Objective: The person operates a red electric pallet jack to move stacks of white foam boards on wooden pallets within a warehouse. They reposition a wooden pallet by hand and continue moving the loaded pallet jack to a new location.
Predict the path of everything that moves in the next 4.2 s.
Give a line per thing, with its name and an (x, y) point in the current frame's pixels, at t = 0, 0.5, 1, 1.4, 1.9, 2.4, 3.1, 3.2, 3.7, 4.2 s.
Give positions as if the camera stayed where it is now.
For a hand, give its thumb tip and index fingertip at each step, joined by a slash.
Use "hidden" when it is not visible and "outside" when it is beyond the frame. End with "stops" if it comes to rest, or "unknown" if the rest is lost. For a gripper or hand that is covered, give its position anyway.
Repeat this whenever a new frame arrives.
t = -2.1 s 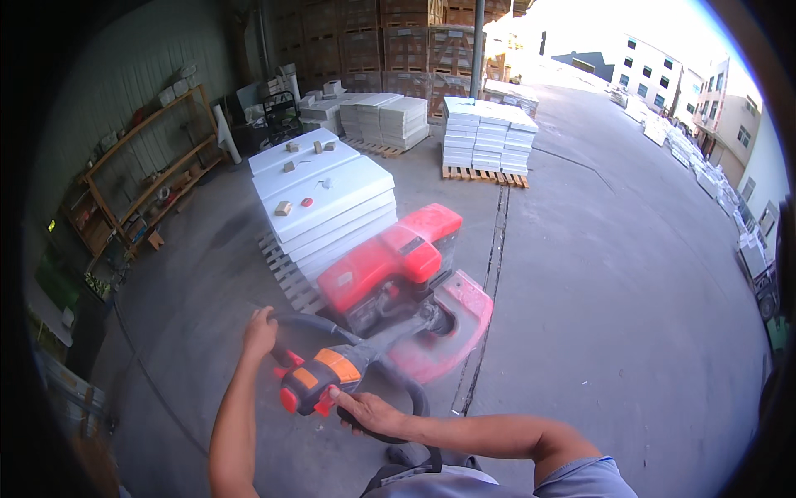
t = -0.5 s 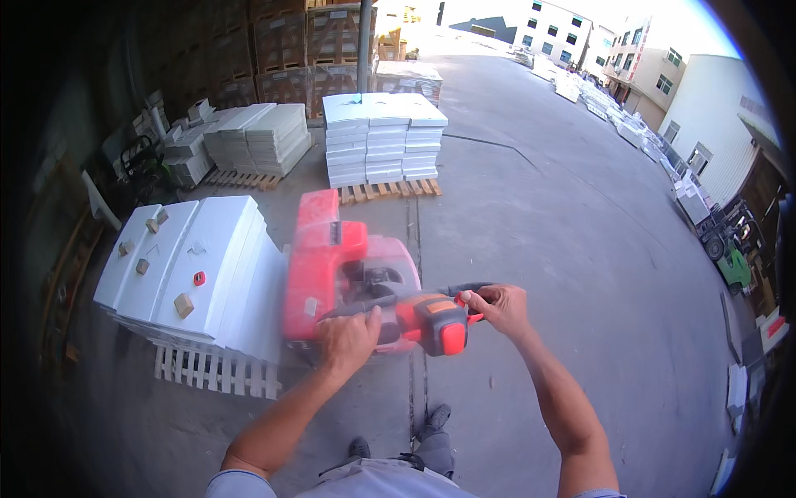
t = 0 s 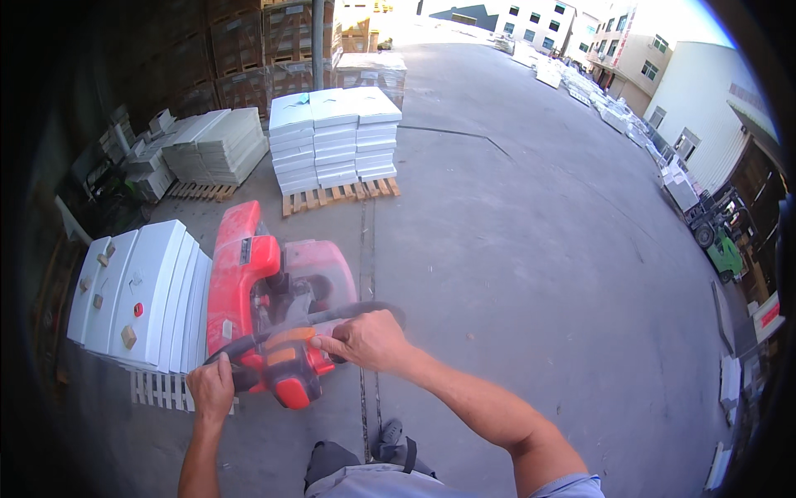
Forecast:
red electric pallet jack: (276, 293) (268, 241) (256, 195) (261, 162) (230, 150) (205, 137) (196, 128) (194, 129) (188, 128) (176, 142)
pallet of white foam boards topped with small blocks: (143, 303) (150, 269) (153, 222) (181, 182) (165, 175) (154, 160) (156, 139) (154, 140) (153, 138) (140, 157)
left hand: (224, 354)/(228, 369) (274, 301)/(272, 319) (296, 231)/(290, 249) (281, 188)/(278, 204) (262, 157)/(260, 170) (236, 144)/(233, 153) (245, 125)/(237, 139) (244, 124)/(237, 136) (237, 121)/(231, 132) (230, 119)/(224, 130)
right hand: (320, 343)/(348, 346) (353, 274)/(366, 272) (347, 194)/(356, 199) (323, 158)/(333, 164) (292, 131)/(298, 136) (262, 122)/(262, 124) (251, 109)/(255, 108) (251, 109)/(255, 107) (242, 105)/(244, 106) (229, 107)/(230, 108)

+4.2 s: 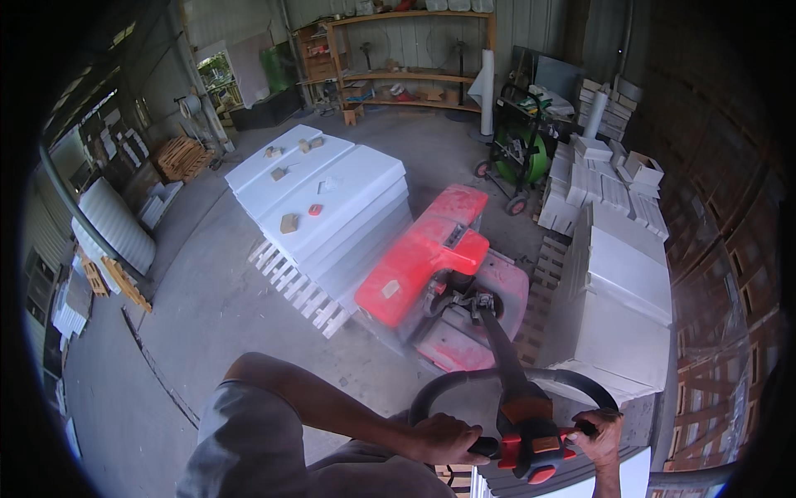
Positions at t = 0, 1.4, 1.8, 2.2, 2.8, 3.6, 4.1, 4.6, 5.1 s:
red electric pallet jack: (450, 286) (460, 250) (473, 234) (468, 210) (450, 181) (468, 159) (449, 153) (441, 150) (451, 133)
pallet of white foam boards topped with small blocks: (326, 212) (353, 183) (375, 176) (378, 164) (367, 150) (419, 126) (404, 126) (400, 123) (426, 107)
left hand: (484, 462)/(462, 442) (553, 408)/(537, 404) (568, 358)/(544, 356) (572, 299)/(553, 300) (567, 219)/(555, 227) (552, 188)/(543, 198) (527, 170)/(518, 180) (514, 156)/(506, 165) (505, 164)/(499, 168)
right hand: (562, 437)/(579, 424) (614, 361)/(618, 349) (607, 315)/(613, 308) (595, 264)/(599, 258) (576, 194)/(573, 189) (548, 170)/(547, 165) (525, 154)/(520, 150) (500, 142)/(499, 138) (497, 141)/(491, 139)

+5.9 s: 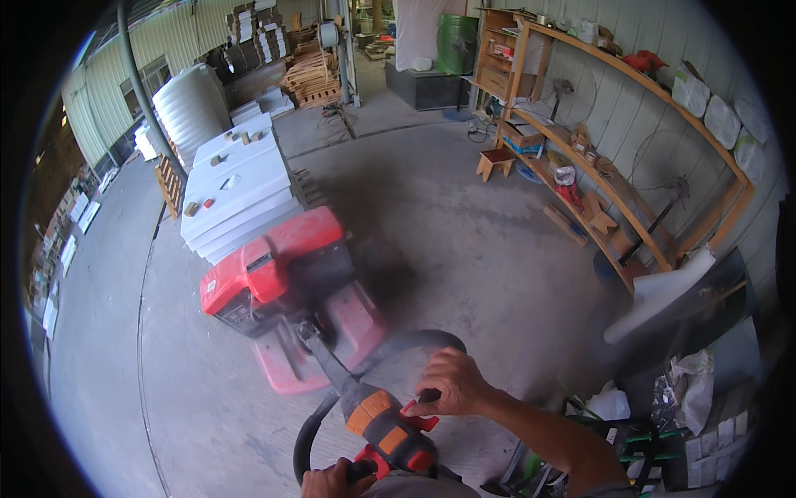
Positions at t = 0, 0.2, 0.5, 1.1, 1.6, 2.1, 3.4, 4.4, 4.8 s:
red electric pallet jack: (292, 305) (288, 302) (283, 294) (301, 279) (291, 280) (276, 279) (265, 259) (276, 245) (272, 243)
pallet of white foam boards topped with small blocks: (239, 190) (234, 189) (234, 189) (264, 183) (257, 192) (243, 195) (243, 183) (259, 170) (259, 169)
left hand: (373, 479)/(352, 469) (384, 476)/(363, 468) (384, 450)/(358, 445) (297, 406)/(306, 422) (271, 399)/(280, 414) (275, 391)/(280, 405) (268, 378)/(270, 392) (296, 361)/(307, 375) (308, 337)/(318, 354)
right hand: (408, 412)/(427, 393) (417, 409)/(433, 391) (414, 381)/(423, 362) (367, 364)/(377, 344) (328, 360)/(355, 350) (327, 354)/(349, 344) (310, 352)/(325, 337) (335, 303)/(347, 295) (338, 283)/(348, 274)

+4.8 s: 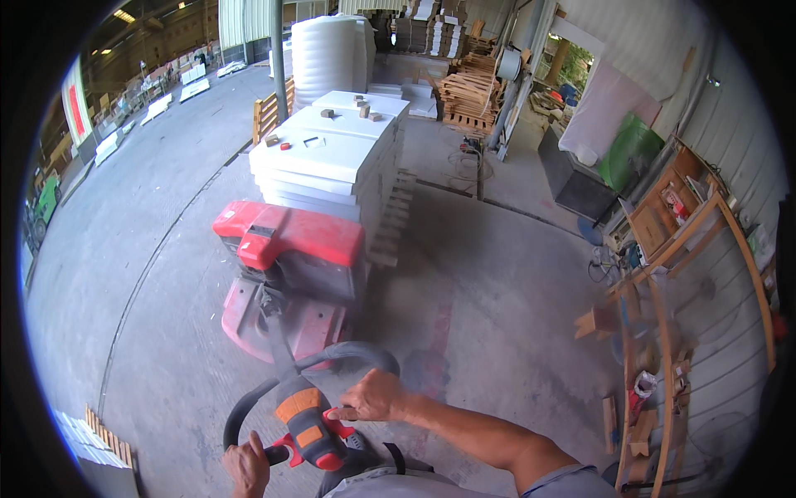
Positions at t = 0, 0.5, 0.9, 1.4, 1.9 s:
red electric pallet jack: (282, 279) (277, 265) (275, 253) (267, 249) (262, 243)
pallet of white foam boards topped with small blocks: (333, 156) (332, 151) (330, 145) (324, 143) (321, 141)
left hand: (250, 434)/(252, 455) (243, 410)/(247, 431) (234, 395)/(236, 416) (228, 388)/(229, 407) (218, 367)/(219, 386)
right hand: (332, 417)/(357, 405) (319, 396)/(341, 381) (304, 383)/(326, 368) (294, 378)/(316, 366) (279, 362)/(301, 351)

